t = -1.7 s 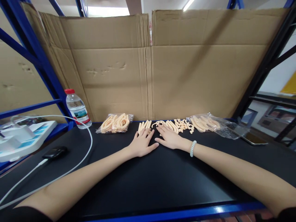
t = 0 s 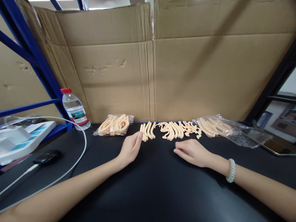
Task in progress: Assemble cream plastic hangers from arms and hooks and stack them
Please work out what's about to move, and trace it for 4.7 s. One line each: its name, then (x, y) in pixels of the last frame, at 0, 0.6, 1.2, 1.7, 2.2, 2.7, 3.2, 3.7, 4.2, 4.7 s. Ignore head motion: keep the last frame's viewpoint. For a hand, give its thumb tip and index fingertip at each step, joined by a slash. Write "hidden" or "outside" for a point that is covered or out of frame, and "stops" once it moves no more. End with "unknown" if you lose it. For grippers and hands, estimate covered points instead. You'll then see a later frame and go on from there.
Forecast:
cream plastic hanger arm: (152, 130) (152, 130) (154, 127) (154, 124) (155, 139) (148, 140) (142, 151) (143, 158) (146, 160) (145, 157)
cream plastic hanger hook: (160, 125) (160, 125) (159, 127) (162, 124) (178, 144) (173, 146) (168, 153) (162, 154) (159, 156) (161, 152)
left hand: (142, 133)/(139, 143) (145, 140)/(146, 139) (154, 137)/(155, 135) (155, 130)/(158, 132) (157, 154)/(158, 158) (159, 155)/(155, 149) (162, 162)/(158, 156) (164, 164)/(161, 160) (167, 167)/(161, 164) (168, 165)/(161, 162)
right hand: (175, 149)/(184, 156) (175, 149)/(183, 154) (159, 129)/(164, 128) (164, 123)/(167, 124) (174, 137)/(175, 140) (171, 146)/(172, 145) (167, 159)/(166, 156) (166, 160)/(165, 159) (164, 163)/(167, 162) (163, 160)/(168, 161)

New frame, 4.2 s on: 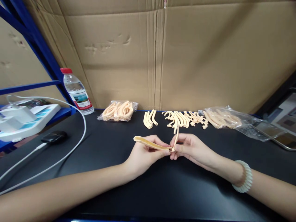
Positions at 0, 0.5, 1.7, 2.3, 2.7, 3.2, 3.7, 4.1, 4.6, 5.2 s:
cream plastic hanger arm: (152, 145) (151, 141) (144, 135) (142, 135) (141, 134) (140, 135) (140, 135) (141, 136) (146, 137) (147, 138)
cream plastic hanger hook: (177, 137) (180, 133) (175, 128) (175, 126) (172, 124) (171, 123) (171, 122) (174, 126) (179, 127) (180, 129)
cream plastic hanger arm: (176, 120) (176, 120) (179, 121) (176, 134) (176, 139) (182, 128) (181, 119) (184, 125) (189, 126) (187, 126)
left hand: (173, 152)/(167, 150) (174, 151)/(167, 148) (166, 140)/(160, 140) (164, 137)/(162, 134) (162, 136)/(162, 132) (162, 135)/(161, 133) (163, 136)/(162, 131) (166, 140)/(165, 135) (169, 147)/(167, 142) (168, 150)/(168, 145)
right hand: (171, 148)/(173, 148) (170, 145)/(174, 147) (184, 126)/(177, 122) (179, 137)/(172, 135) (178, 140)/(174, 141) (183, 131)/(177, 131) (182, 130)/(182, 128) (175, 139)/(174, 135) (176, 138)/(173, 139) (175, 140)/(172, 143)

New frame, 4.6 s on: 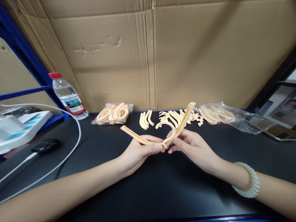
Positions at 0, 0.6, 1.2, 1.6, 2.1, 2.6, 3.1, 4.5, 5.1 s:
cream plastic hanger arm: (141, 139) (141, 140) (140, 142) (139, 143) (140, 142) (141, 138) (157, 144) (156, 146) (155, 142)
cream plastic hanger hook: (172, 128) (172, 129) (171, 127) (149, 139) (153, 135) (156, 128) (174, 127) (172, 131) (170, 129)
cream plastic hanger arm: (182, 125) (180, 126) (182, 126) (181, 127) (181, 128) (180, 145) (184, 144) (189, 142) (185, 140)
left hand: (164, 148)/(162, 143) (163, 151)/(163, 146) (166, 148)/(165, 143) (169, 152)/(165, 147) (170, 151)/(167, 150) (163, 143)/(161, 147) (152, 137)/(146, 136) (140, 147)/(144, 145) (140, 143)/(139, 143)
right hand: (171, 138)/(168, 140) (170, 140)/(167, 143) (169, 142)/(168, 143) (168, 144)/(167, 142) (168, 146)/(168, 143) (185, 144)/(186, 141) (194, 144)/(194, 142) (208, 145)/(202, 140) (200, 141)/(203, 139)

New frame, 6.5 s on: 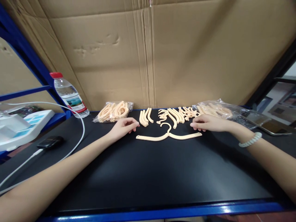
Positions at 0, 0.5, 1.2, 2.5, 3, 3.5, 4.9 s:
cream plastic hanger arm: (185, 137) (185, 137) (184, 137) (192, 132) stops
cream plastic hanger arm: (149, 116) (149, 116) (149, 116) (150, 113) (149, 111) (148, 107) (145, 136)
cream plastic hanger hook: (162, 112) (162, 112) (162, 112) (161, 111) (162, 111) (168, 108) (175, 129)
left hand: (140, 124)/(139, 128) (141, 125)/(139, 128) (144, 141)/(144, 138) (152, 113)/(150, 109) unknown
right hand: (190, 127)/(199, 131) (190, 127)/(198, 131) (196, 137)/(198, 135) (159, 112)/(163, 112) (159, 115)/(162, 114) (164, 102)/(165, 103) (170, 138)/(170, 136)

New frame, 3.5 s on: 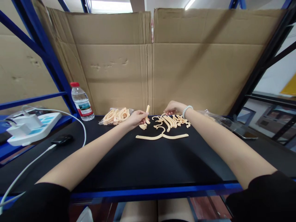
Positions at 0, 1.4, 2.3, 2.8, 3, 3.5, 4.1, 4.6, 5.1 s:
cream plastic hanger arm: (147, 113) (144, 135) (144, 136) (145, 138) (146, 140) (147, 139) (147, 134) stops
cream plastic hanger hook: (163, 115) (167, 129) (165, 130) (165, 130) (166, 131) (167, 131) (166, 131) (166, 129) (169, 130)
left hand: (150, 114)/(150, 115) (157, 140)/(153, 138) (157, 140)/(153, 139) (158, 141)/(155, 140) (159, 143)/(156, 141) (161, 143)/(157, 142) (160, 142)/(156, 139) stops
right hand: (160, 110)/(161, 111) (163, 136)/(163, 135) (162, 138)/(162, 138) (162, 139)/(163, 139) (162, 139)/(163, 139) (161, 140)/(166, 141) stops

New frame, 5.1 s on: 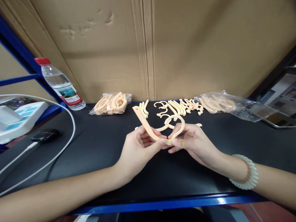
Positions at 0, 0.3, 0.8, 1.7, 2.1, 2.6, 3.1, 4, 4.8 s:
cream plastic hanger arm: (148, 127) (147, 128) (140, 145) (141, 137) (140, 137) (137, 135) (136, 133) (138, 132) (134, 128)
cream plastic hanger hook: (181, 125) (177, 123) (177, 121) (174, 121) (173, 119) (169, 117) (169, 114) (177, 116) (155, 111)
cream plastic hanger arm: (172, 109) (172, 109) (172, 109) (172, 109) (175, 109) (188, 104) (176, 101) (181, 110) hidden
left hand: (169, 140)/(161, 135) (166, 139)/(158, 135) (172, 147)/(159, 146) (168, 139)/(162, 140) (168, 139)/(161, 141) (164, 135)/(159, 137) (163, 133)/(158, 135) (165, 138)/(158, 137) (160, 131)/(157, 128)
right hand: (169, 142)/(174, 141) (168, 136)/(168, 138) (171, 127)/(176, 130) (179, 117)/(172, 118) (178, 115)/(175, 118) (184, 107)/(182, 104) (177, 117)/(178, 111) (170, 131)/(168, 128) (175, 126)/(174, 120)

